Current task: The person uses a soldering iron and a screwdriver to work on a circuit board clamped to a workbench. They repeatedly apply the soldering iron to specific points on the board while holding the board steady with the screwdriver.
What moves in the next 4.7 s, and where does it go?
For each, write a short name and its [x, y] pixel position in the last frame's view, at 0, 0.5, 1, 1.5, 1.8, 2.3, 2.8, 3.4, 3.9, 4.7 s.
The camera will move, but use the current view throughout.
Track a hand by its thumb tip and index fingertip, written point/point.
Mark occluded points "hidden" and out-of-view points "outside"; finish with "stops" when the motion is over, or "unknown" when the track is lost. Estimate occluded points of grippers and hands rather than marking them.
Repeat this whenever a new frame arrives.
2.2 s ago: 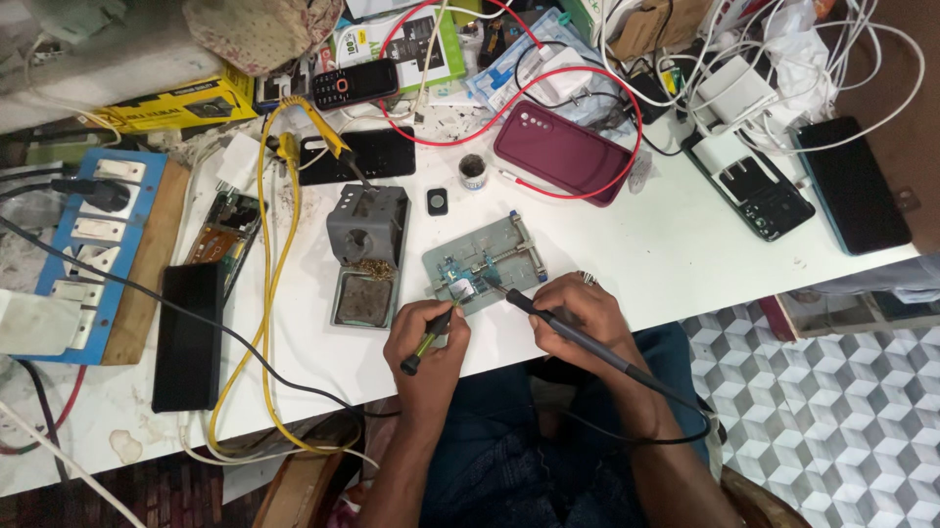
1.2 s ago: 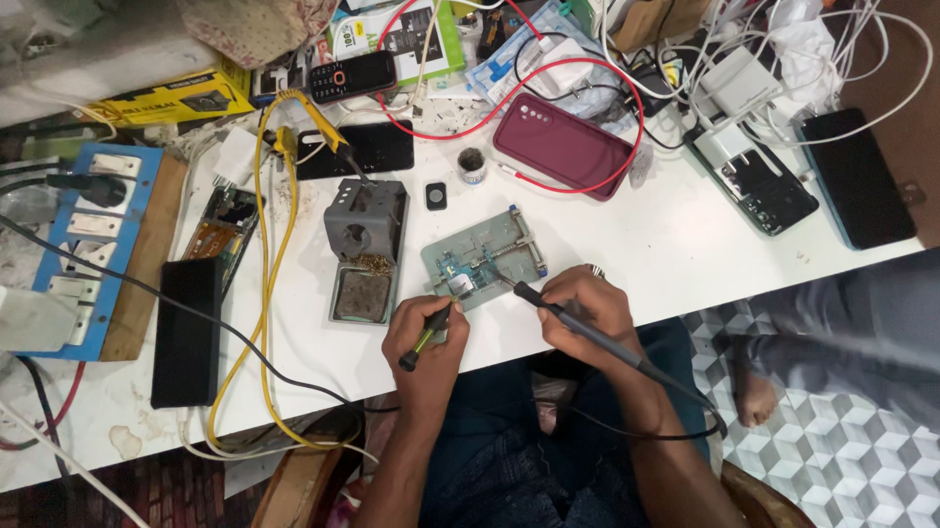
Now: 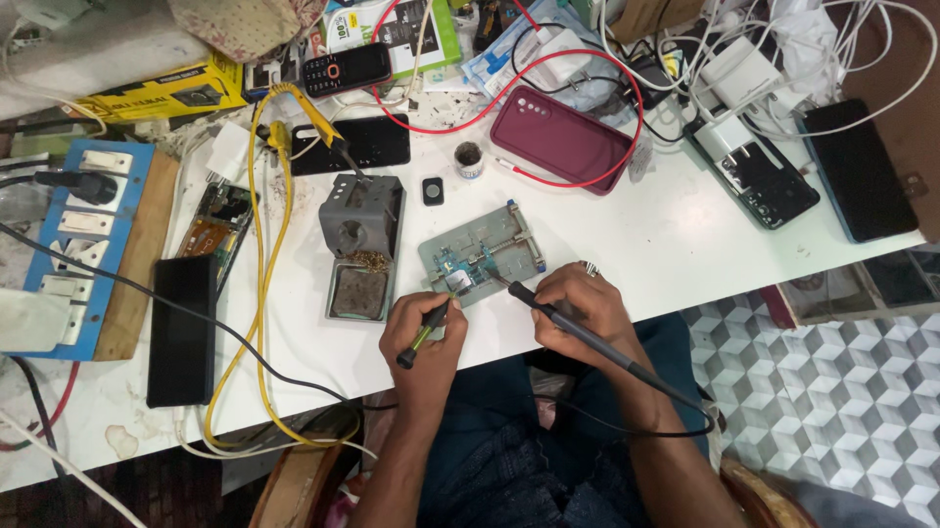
black and grey soldering iron: [571, 327] [567, 330] [565, 333] [565, 333] [565, 335] [566, 336] [565, 337] [597, 319] [602, 331] [599, 330]
right hand: [538, 318]/[544, 305] [531, 322]/[542, 311] [525, 330]/[535, 316] [524, 327]/[535, 315] [526, 331]/[535, 318] [526, 334]/[539, 323] [524, 333]/[534, 319] [564, 296]/[579, 290] [577, 310]/[588, 307] [574, 308]/[586, 307]

